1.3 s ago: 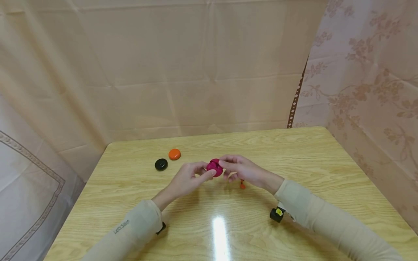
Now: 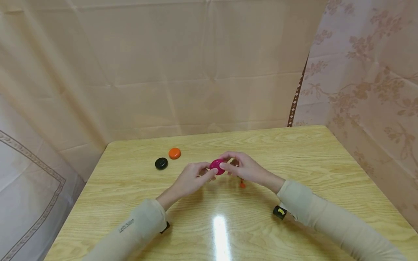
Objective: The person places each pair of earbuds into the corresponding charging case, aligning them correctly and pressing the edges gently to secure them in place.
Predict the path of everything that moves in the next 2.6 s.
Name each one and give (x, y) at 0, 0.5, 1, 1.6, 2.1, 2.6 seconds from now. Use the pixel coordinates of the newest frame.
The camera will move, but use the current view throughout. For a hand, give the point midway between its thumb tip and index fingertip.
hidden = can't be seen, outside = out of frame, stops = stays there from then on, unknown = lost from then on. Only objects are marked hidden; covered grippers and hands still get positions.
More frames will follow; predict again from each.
magenta earbud charging case: (217, 167) (225, 159) (242, 148) (258, 147) stops
left hand: (218, 172) (226, 163) (241, 147) (254, 151) (255, 153) (254, 149)
right hand: (220, 164) (229, 157) (246, 145) (261, 143) stops

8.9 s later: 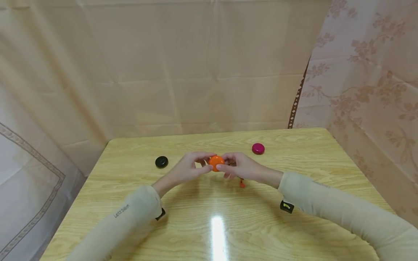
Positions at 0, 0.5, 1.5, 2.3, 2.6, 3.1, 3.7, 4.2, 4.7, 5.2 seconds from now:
left hand: (216, 162) (217, 170) (216, 168) (216, 164) (215, 164) (214, 167) (215, 174) stops
right hand: (218, 166) (219, 173) (217, 172) (218, 174) (218, 173) (218, 175) (218, 173) (219, 175) (231, 168) (249, 162)

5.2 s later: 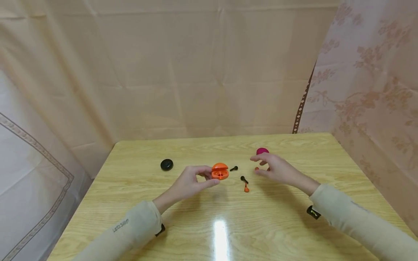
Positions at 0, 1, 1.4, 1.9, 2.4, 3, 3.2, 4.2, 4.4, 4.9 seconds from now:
orange earbud: (257, 169) (259, 173) (261, 173) (256, 175) (254, 176) (252, 174) (251, 171) (244, 172) (243, 174) (241, 171)
right hand: (254, 166) (253, 175) (255, 175) (255, 177) (256, 176) (252, 175) (251, 173) (242, 174) stops

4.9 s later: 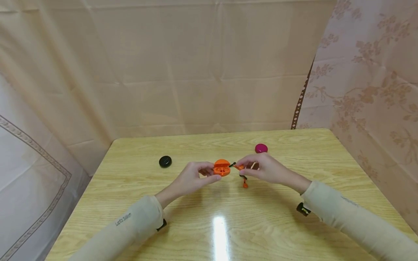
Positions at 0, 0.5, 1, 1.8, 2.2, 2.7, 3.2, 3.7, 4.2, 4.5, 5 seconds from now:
orange earbud: (240, 167) (236, 165) (233, 166) (229, 166) (228, 165) (228, 164) (227, 166) stops
right hand: (238, 170) (235, 168) (234, 169) (232, 167) (233, 167) (233, 166) (233, 167) (238, 166) (245, 185) stops

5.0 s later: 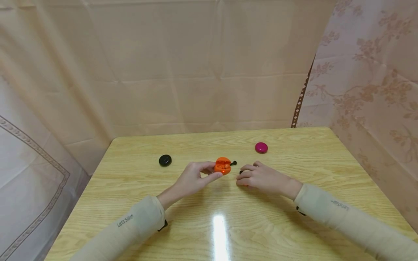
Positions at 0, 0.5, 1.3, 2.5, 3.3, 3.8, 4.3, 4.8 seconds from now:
orange earbud: hidden hidden (245, 186) (242, 189) (247, 196) (253, 194) (240, 179) (233, 169)
right hand: (243, 185) (243, 185) (243, 186) (241, 192) (247, 198) (253, 196) (239, 183) (232, 173)

